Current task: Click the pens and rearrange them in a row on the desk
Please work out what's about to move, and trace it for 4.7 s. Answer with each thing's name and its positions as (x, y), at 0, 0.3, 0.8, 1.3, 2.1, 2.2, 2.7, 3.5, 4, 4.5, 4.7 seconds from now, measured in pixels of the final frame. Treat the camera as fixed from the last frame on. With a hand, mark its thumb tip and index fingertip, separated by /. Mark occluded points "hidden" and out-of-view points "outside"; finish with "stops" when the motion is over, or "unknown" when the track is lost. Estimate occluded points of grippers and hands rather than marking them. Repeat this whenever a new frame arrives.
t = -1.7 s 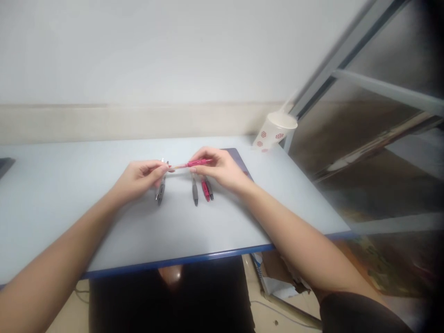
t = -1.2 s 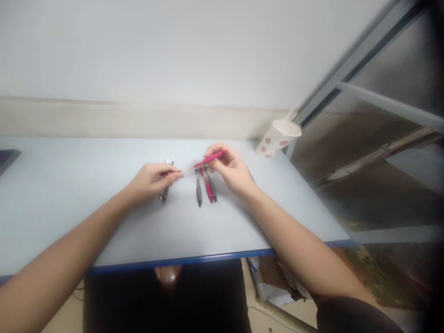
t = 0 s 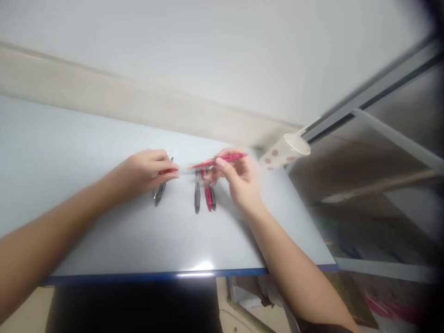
red and clear pen: (201, 166) (203, 166) (201, 168) (197, 169) (194, 174) (195, 173) (187, 164) (186, 170) (182, 169) (182, 172) (193, 183)
left hand: (176, 173)/(174, 180) (175, 173)/(177, 179) (176, 177)/(183, 174) (177, 177)/(185, 175) (178, 178)/(187, 178) (178, 177)/(186, 177) (174, 164)/(175, 168) (174, 164)/(173, 169) (172, 167)/(172, 169) (173, 169)/(173, 173) (180, 175)/(183, 180)
right hand: (214, 159)/(217, 160) (217, 158)/(220, 162) (216, 157)/(223, 146) (210, 164)/(216, 150) (202, 173)/(207, 168) (202, 172)/(208, 175) (209, 164)/(214, 169) (203, 167)/(206, 184) (201, 170)/(208, 188) (198, 174)/(192, 180) (194, 173)/(193, 178)

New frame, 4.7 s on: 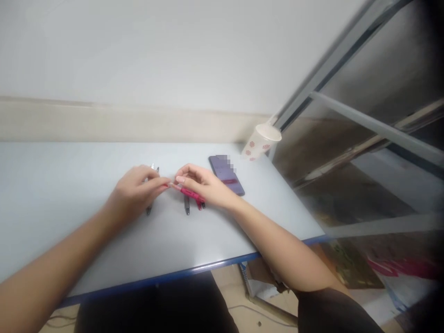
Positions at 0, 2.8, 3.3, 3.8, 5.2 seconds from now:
red and clear pen: (177, 188) (186, 184) (183, 183) (179, 184) (182, 189)
right hand: (175, 178)/(177, 183) (180, 161)/(183, 161) (175, 155)/(180, 157) (177, 157)/(179, 159) (177, 163)/(176, 166)

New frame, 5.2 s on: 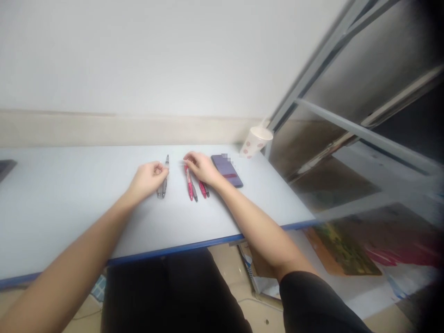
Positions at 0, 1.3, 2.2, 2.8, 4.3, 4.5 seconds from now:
clear pen with dark gray grip: (166, 180) (151, 159) (165, 162) (178, 175) (179, 166) (179, 164)
left hand: (168, 168)/(162, 176) (154, 158)/(142, 145) (167, 157)/(153, 156) (174, 177)/(161, 188) (172, 171)/(169, 177) (171, 170)/(169, 177)
right hand: (185, 160)/(184, 162) (180, 191)/(185, 193) (178, 162)/(189, 181) (183, 172)/(195, 182) (186, 162)/(191, 159) (190, 154)/(194, 149)

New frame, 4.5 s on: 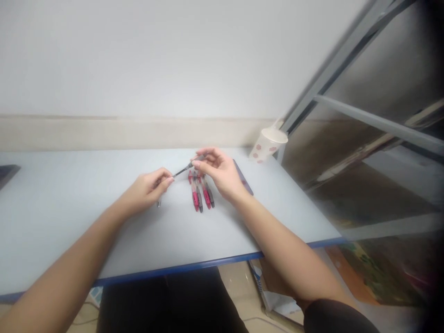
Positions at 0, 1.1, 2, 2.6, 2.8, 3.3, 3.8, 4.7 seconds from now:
clear pen with dark gray grip: (180, 172) (176, 180) (179, 179) (178, 183) (180, 183) (181, 183) (182, 182) (182, 188)
left hand: (172, 179)/(169, 186) (176, 183)/(173, 193) (174, 183)/(172, 188) (175, 184)/(175, 185) (174, 184)/(177, 188) (176, 185)/(178, 187) (178, 186)/(179, 188) (177, 183)/(189, 184)
right hand: (192, 162)/(197, 155) (183, 177)/(187, 178) (184, 182)/(190, 183) (182, 183)/(196, 191) (184, 177)/(199, 193) (183, 178)/(193, 191) (184, 179)/(191, 193) (181, 173)/(184, 165)

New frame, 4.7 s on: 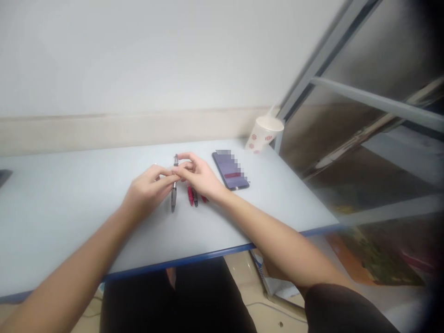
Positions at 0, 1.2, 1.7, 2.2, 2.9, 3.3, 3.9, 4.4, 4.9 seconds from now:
clear pen with dark gray grip: (174, 184) (186, 186) (185, 187) (186, 180) (199, 167) (187, 178) (181, 177) (184, 175) (183, 182)
white pen: (154, 184) (154, 184) (154, 184) (154, 184) (153, 185) (152, 181) (154, 181) (142, 169) (150, 173)
right hand: (172, 169)/(176, 160) (176, 169)/(182, 161) (174, 169)/(180, 161) (177, 162)/(182, 158) (190, 149)/(194, 145) (177, 157)/(184, 154) (170, 160)/(176, 155) (173, 156)/(180, 152) (170, 169)/(172, 161)

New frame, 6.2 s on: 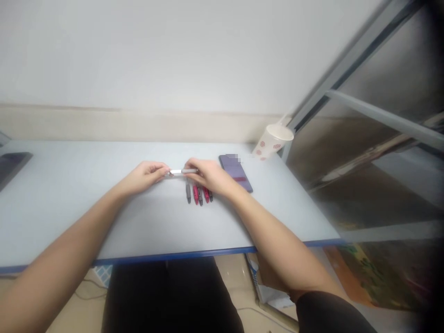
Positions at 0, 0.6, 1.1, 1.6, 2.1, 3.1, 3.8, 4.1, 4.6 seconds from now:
white pen: (174, 172) (173, 169) (172, 165) (170, 164) (175, 168) (181, 159) (182, 167) (180, 170) (176, 173)
left hand: (171, 169)/(162, 181) (170, 165)/(169, 171) (164, 157)/(156, 162) (159, 156)/(144, 165) (171, 168)/(173, 165) (170, 165)/(173, 169) (173, 170)/(180, 170) (175, 173)/(176, 162) (175, 175)/(177, 170)
right hand: (182, 175)/(188, 177) (183, 171)/(191, 177) (185, 163)/(189, 171) (184, 163)/(189, 169) (185, 164)/(189, 173) (201, 147)/(203, 141) (188, 166)/(191, 164) (187, 161)/(196, 170) (188, 167)/(196, 179)

